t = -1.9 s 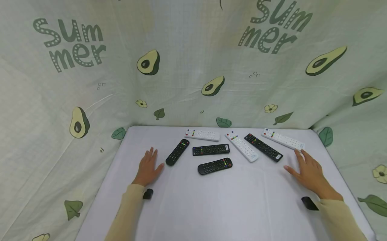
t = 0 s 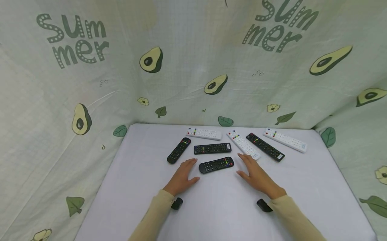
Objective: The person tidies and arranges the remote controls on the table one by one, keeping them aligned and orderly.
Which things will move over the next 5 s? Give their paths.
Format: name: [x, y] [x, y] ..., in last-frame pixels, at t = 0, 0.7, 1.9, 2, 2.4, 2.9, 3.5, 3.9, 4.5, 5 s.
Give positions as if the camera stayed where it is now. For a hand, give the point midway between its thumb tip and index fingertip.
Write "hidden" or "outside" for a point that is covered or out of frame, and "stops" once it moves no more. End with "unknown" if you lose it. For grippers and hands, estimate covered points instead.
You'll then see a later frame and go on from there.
rounded black remote control: [216, 165] [216, 165] [210, 172] [207, 173] [200, 177] [192, 184] [185, 187] [181, 188] [177, 191] [178, 193]
left hand: [199, 171] [205, 171] [200, 179] [198, 181] [192, 187] [186, 196] [179, 200] [176, 200] [174, 202] [177, 192]
right hand: [240, 164] [234, 163] [225, 167] [223, 168] [214, 171] [205, 174] [194, 175] [189, 175] [184, 177] [187, 177]

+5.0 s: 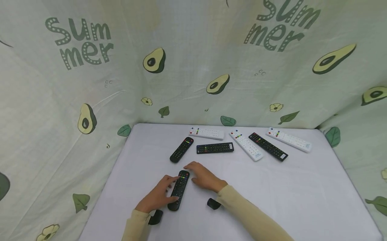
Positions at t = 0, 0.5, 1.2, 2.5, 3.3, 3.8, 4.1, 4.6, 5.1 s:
long black remote with white label: [215, 148] [215, 148] [215, 148] [217, 149] [217, 156] [217, 165] [215, 169] [211, 177] [207, 186]
left hand: [179, 191] [189, 174] [202, 157] [204, 153] [200, 151] [200, 154] [198, 156] [197, 160] [199, 165]
right hand: [189, 176] [207, 166] [232, 153] [234, 149] [235, 164] [232, 178] [229, 184] [223, 193] [216, 203]

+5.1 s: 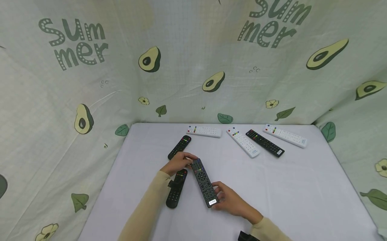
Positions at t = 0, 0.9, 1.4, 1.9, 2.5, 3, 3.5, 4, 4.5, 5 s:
long black remote with white label: [204, 183] [200, 192] [199, 193] [199, 193] [196, 195] stops
left hand: [196, 162] [198, 170] [199, 172] [200, 173] [200, 174] [195, 166] [177, 158] [168, 158] [167, 159] [170, 158]
right hand: [213, 199] [206, 209] [203, 210] [203, 209] [202, 208] [206, 200] [212, 179] [209, 161] [202, 148] [194, 142]

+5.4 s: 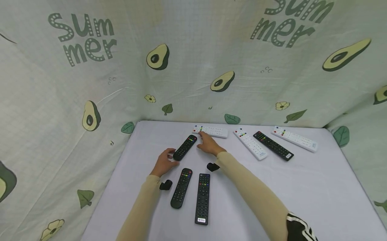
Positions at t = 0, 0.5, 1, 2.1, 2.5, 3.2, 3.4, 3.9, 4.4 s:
rounded black remote control: [185, 147] [185, 148] [186, 149] [202, 152] [212, 157] [222, 167] [224, 171] [228, 181] [229, 187]
left hand: [177, 157] [178, 157] [179, 158] [196, 163] [206, 169] [218, 180] [221, 184] [225, 195] [228, 201]
right hand: [199, 139] [196, 140] [196, 141] [213, 142] [223, 145] [232, 154] [234, 158] [236, 167] [236, 173]

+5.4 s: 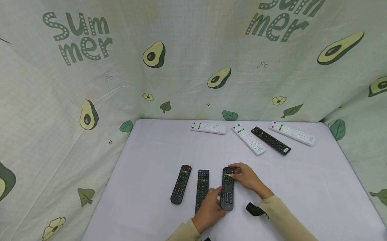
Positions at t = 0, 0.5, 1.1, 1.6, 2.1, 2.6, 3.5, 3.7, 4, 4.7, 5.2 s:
left hand: [227, 203] [226, 204] [226, 205] [226, 197] [230, 177] [230, 160] [238, 142] [238, 141] [237, 138] stops
right hand: [233, 174] [232, 175] [232, 175] [238, 172] [257, 165] [269, 164] [269, 158] [268, 156] stops

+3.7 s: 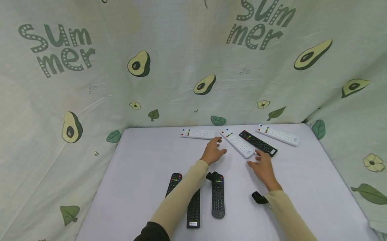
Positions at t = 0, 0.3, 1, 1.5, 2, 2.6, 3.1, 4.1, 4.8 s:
white remote control: [238, 143] [238, 143] [238, 143] [238, 144] [240, 145] [241, 146] [242, 150] [240, 166] [237, 178]
left hand: [226, 145] [226, 142] [228, 140] [226, 140] [227, 139] [228, 140] [228, 141] [226, 149] [228, 156]
right hand: [255, 158] [254, 157] [253, 156] [254, 157] [257, 158] [258, 159] [259, 163] [251, 182] [247, 196]

